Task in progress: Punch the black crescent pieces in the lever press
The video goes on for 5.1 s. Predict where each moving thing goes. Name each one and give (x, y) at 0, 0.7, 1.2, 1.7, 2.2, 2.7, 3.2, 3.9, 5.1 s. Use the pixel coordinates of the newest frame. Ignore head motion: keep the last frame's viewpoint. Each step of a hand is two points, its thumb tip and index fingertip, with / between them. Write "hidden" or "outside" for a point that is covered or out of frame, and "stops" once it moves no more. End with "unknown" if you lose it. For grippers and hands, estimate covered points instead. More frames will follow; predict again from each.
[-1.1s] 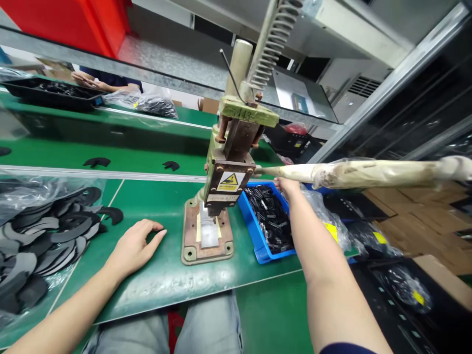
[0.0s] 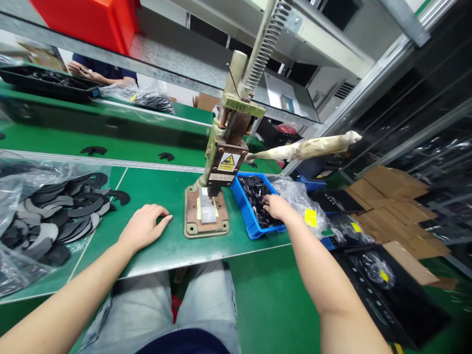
tape-wrapped press lever: (304, 149) (304, 149) (304, 149) (304, 149) (304, 149) (304, 149) (302, 147) (260, 194) (260, 195)
small black plastic strip: hidden hidden hidden (250, 208) (194, 245) (196, 226) (204, 200) stops
left hand: (171, 217)/(167, 217) (171, 217)/(166, 217) (170, 215)/(166, 217) (171, 215)/(170, 212) (187, 252)/(191, 243) (187, 229)/(190, 227) (199, 202)/(203, 201) (195, 202)/(201, 199) (196, 192)/(189, 198)
right hand: (260, 206)/(263, 202) (260, 207)/(256, 200) (265, 199)/(264, 198) (253, 211)/(250, 206) (205, 247)/(196, 239) (222, 226)/(223, 208) (348, 120)/(296, 142) (264, 220)/(261, 229) (264, 221)/(264, 230)

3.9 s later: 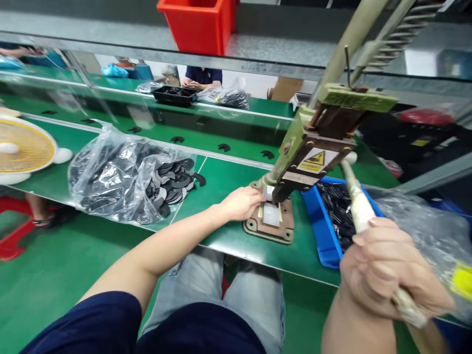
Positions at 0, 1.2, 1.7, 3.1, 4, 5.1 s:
black crescent piece: hidden (259, 195) (266, 207) (272, 205) stops
black crescent piece: hidden hidden hidden hidden (214, 190) (261, 199)
left hand: (258, 203)/(266, 201) (261, 193)/(253, 197) (274, 201)/(266, 203) (181, 188)/(183, 179) (210, 191)/(215, 189) (267, 197)/(257, 198)
right hand: (372, 262)/(359, 271) (375, 266)/(368, 277) (381, 268)/(369, 279) (365, 268)/(366, 272) (374, 266)/(364, 272) (383, 272)/(368, 278)

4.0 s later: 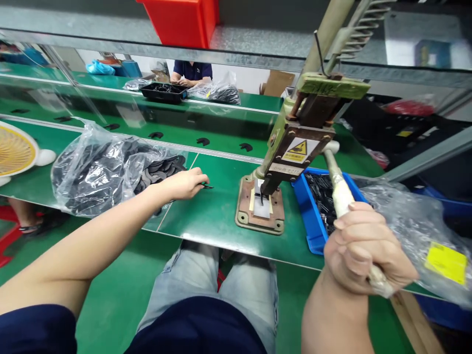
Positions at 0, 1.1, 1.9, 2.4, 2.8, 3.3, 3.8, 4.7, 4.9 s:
tape-wrapped press lever: (344, 202) (345, 202) (345, 200) outside outside stops
small black plastic strip: (260, 195) (260, 195) (260, 195) (257, 197) (248, 220) (251, 233) (253, 235) (257, 238) (260, 237)
black crescent piece: (262, 198) (262, 198) (262, 198) (254, 196) (249, 220) (247, 228) (245, 218) (246, 224) (258, 236)
black crescent piece: (206, 185) (253, 192) (253, 194) (246, 196) (234, 217) (232, 226) (239, 229) (243, 229) (255, 238)
left hand: (202, 186)/(207, 184) (258, 190)/(249, 192) (258, 191)/(251, 195) (251, 190)/(241, 198) (243, 212)/(231, 219) (244, 219)/(231, 226) (243, 219)/(227, 228) (252, 235)/(247, 228) (251, 242)/(257, 241)
right hand: (350, 245)/(343, 253) (357, 249)/(347, 258) (359, 248)/(349, 259) (448, 162)/outside (247, 226)/(251, 214) (244, 230)/(242, 228) (245, 233)/(243, 232) (256, 243)/(252, 235) (266, 235)/(261, 232)

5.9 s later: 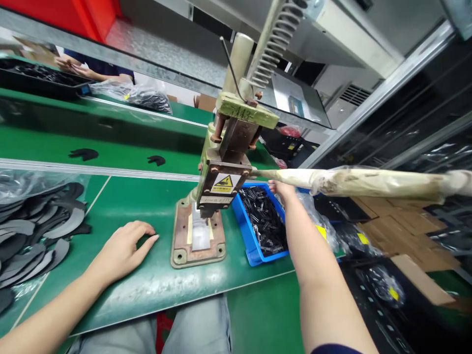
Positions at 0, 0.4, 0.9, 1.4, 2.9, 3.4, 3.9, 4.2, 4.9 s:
tape-wrapped press lever: (354, 182) (354, 182) (354, 182) (354, 182) (354, 182) (344, 187) (265, 232) (260, 222) (261, 222)
small black plastic strip: hidden hidden hidden (261, 231) (188, 230) (197, 223) stops
left hand: (156, 240)/(154, 236) (157, 243)/(154, 240) (156, 242)/(151, 243) (153, 245)/(152, 242) (190, 232)/(188, 227) (189, 224)/(197, 224) (191, 222)/(196, 218) (145, 207)/(151, 200) (45, 216)/(78, 205)

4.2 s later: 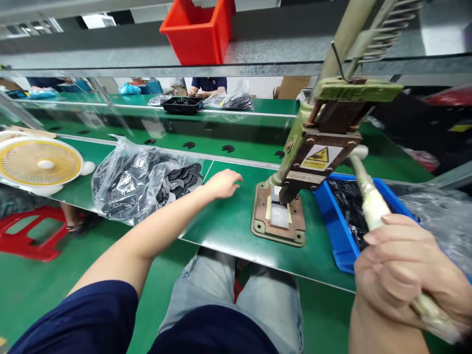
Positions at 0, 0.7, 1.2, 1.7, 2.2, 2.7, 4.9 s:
tape-wrapped press lever: (376, 209) (378, 210) (380, 213) (381, 215) (382, 215) (384, 217) hidden
black crescent piece: hidden hidden (201, 188) (209, 184) (247, 203) (254, 198) (279, 207)
left hand: (237, 186)/(240, 182) (189, 182)/(200, 180) (202, 193)/(200, 181) (211, 189)/(211, 187) (244, 204)/(241, 203) (256, 200)/(250, 199) (190, 186)/(199, 180)
right hand: (393, 271)/(378, 273) (393, 275)/(378, 274) (398, 275)/(380, 274) (399, 271)/(380, 275) (395, 269)/(383, 279) (397, 269)/(385, 281) unknown

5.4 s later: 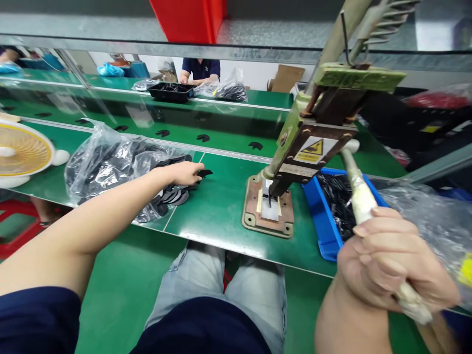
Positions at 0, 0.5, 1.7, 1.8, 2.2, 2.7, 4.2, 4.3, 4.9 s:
tape-wrapped press lever: (365, 205) (367, 209) (367, 209) (368, 209) outside outside stops
small black plastic strip: (269, 197) (269, 197) (269, 197) (269, 197) (269, 198) (265, 226) (272, 236) (274, 233) hidden
black crescent piece: (270, 199) (270, 199) (270, 199) (270, 199) (269, 198) (264, 225) (262, 228) (266, 231) hidden
black crescent piece: (204, 173) (243, 187) (259, 194) (260, 195) (260, 196) (249, 223) (259, 232) (262, 234) hidden
left hand: (201, 180)/(204, 175) (249, 191)/(242, 190) (268, 196)/(258, 195) (267, 195)/(259, 196) (268, 193)/(258, 196) (259, 217)/(244, 221) (261, 238)/(257, 232) (261, 240)/(259, 236) (231, 200)/(229, 196)
right hand: (379, 262)/(370, 268) (377, 258)/(367, 266) (394, 262)/(370, 268) (389, 261)/(369, 269) outside (264, 229)/(265, 219) (273, 243)/(267, 237) (275, 241)/(268, 235) (362, 174)/(359, 180)

